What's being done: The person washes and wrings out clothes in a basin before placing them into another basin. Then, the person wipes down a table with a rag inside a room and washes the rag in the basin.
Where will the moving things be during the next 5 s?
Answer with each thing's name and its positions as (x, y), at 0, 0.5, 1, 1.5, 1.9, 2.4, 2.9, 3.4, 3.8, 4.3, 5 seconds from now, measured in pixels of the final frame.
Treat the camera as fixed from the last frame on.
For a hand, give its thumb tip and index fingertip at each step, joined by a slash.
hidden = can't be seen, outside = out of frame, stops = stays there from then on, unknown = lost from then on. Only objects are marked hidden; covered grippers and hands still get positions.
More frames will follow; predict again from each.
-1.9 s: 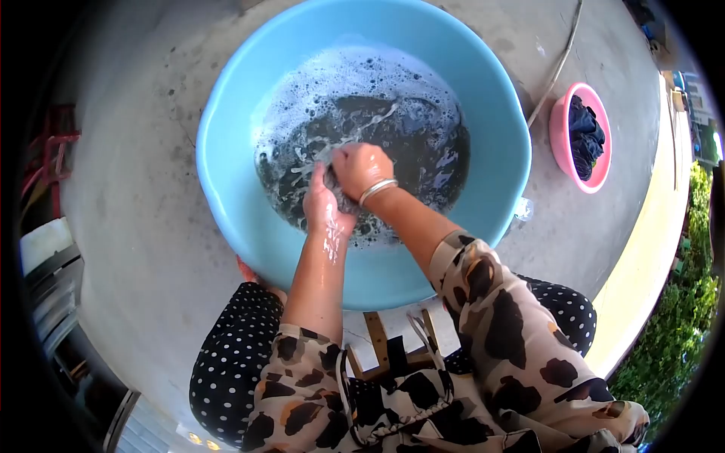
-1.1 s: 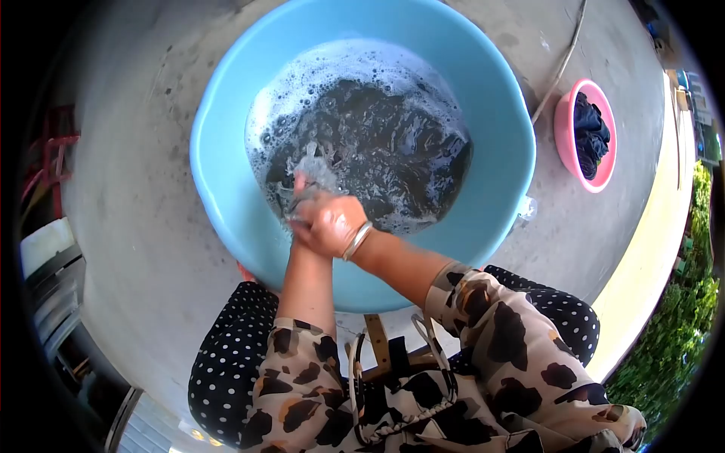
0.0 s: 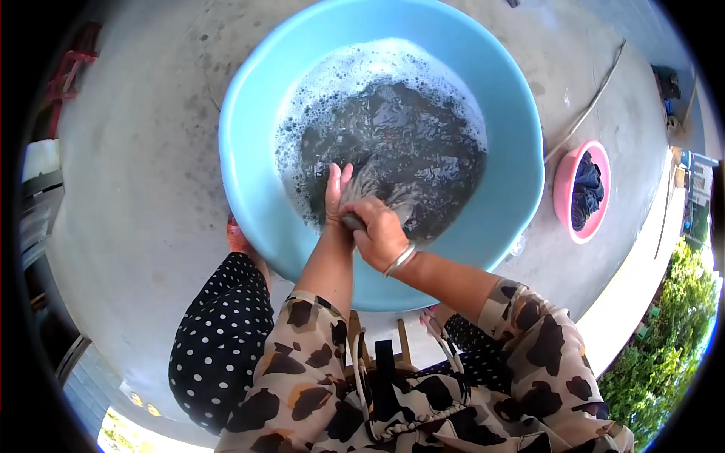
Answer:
gray cloth: (362, 199) (397, 188) (411, 186) (347, 171) (402, 154) (371, 175) (415, 152) (430, 157) (361, 178) (395, 145) (381, 180)
left hand: (330, 166)/(353, 164) (381, 154)/(388, 164) (367, 162)/(370, 164) (337, 160)/(353, 165) (339, 144)/(335, 143) (358, 150)/(375, 152) (394, 119)/(412, 123) (421, 216)/(411, 215) (340, 135)/(358, 141) (358, 118)/(361, 118) (352, 152)/(361, 154)
right hand: (358, 223)/(347, 209) (418, 150)/(422, 158) (446, 164)/(442, 161) (331, 188)/(344, 191) (449, 156)/(454, 161) (375, 180)/(374, 171) (414, 107)/(423, 116) (439, 185)/(441, 171) (347, 224)/(341, 216) (425, 164)/(425, 169) (391, 189)/(382, 172)

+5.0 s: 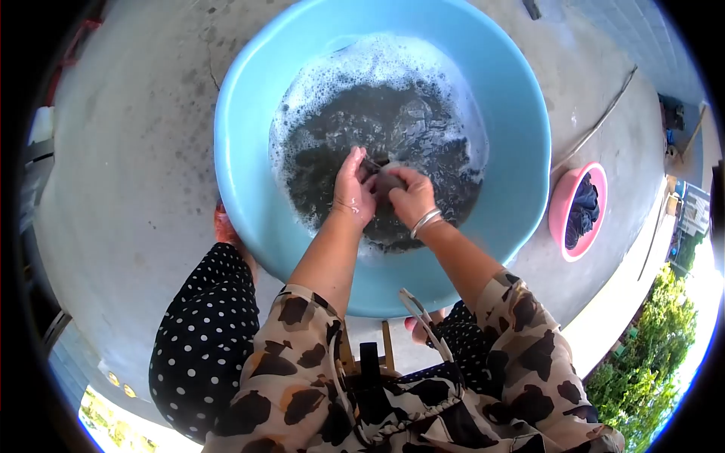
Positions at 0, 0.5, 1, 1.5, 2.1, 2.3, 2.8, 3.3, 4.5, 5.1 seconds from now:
gray cloth: (384, 181) (412, 172) (412, 180) (375, 160) (422, 145) (427, 164) (379, 163) (405, 135) (409, 167) (378, 199)
left hand: (358, 149)/(365, 152) (398, 137)/(401, 144) (363, 151)/(361, 153) (368, 159)/(388, 159) (447, 210)/(444, 183) (405, 199)/(399, 197) (344, 144)/(368, 145) (360, 138)/(355, 136) (359, 159)/(359, 160) (355, 146)/(363, 149)
right hand: (394, 192)/(386, 173) (427, 149)/(429, 158) (445, 176)/(448, 159) (373, 170)/(381, 172) (442, 153)/(422, 157) (438, 196)/(453, 192) (333, 199)/(343, 198) (464, 163)/(466, 168) (423, 159)/(439, 151) (372, 222)/(362, 208)

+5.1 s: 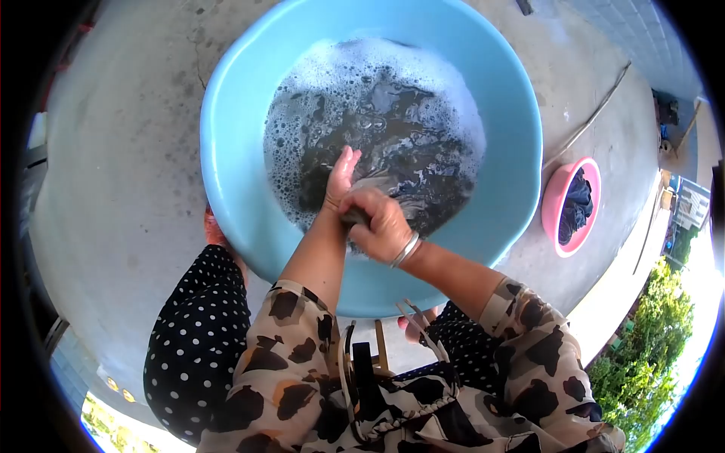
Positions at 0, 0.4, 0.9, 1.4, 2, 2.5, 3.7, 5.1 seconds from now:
gray cloth: (365, 198) (363, 172) (370, 182) (423, 208) (494, 357) (451, 251) (468, 254) (411, 265)
left hand: (341, 145)/(350, 147) (351, 143)/(365, 155) (356, 167)/(348, 164) (406, 160)/(435, 182) (513, 383)/(512, 333) (436, 296)/(422, 268) (471, 289)/(454, 255) (396, 242)/(386, 241)
right hand: (358, 222)/(348, 208) (372, 150)/(375, 157) (388, 203)/(393, 180) (433, 287)/(405, 279) (548, 314)/(508, 297) (477, 220)/(479, 213) (497, 187)/(487, 190) (460, 270)/(450, 218)

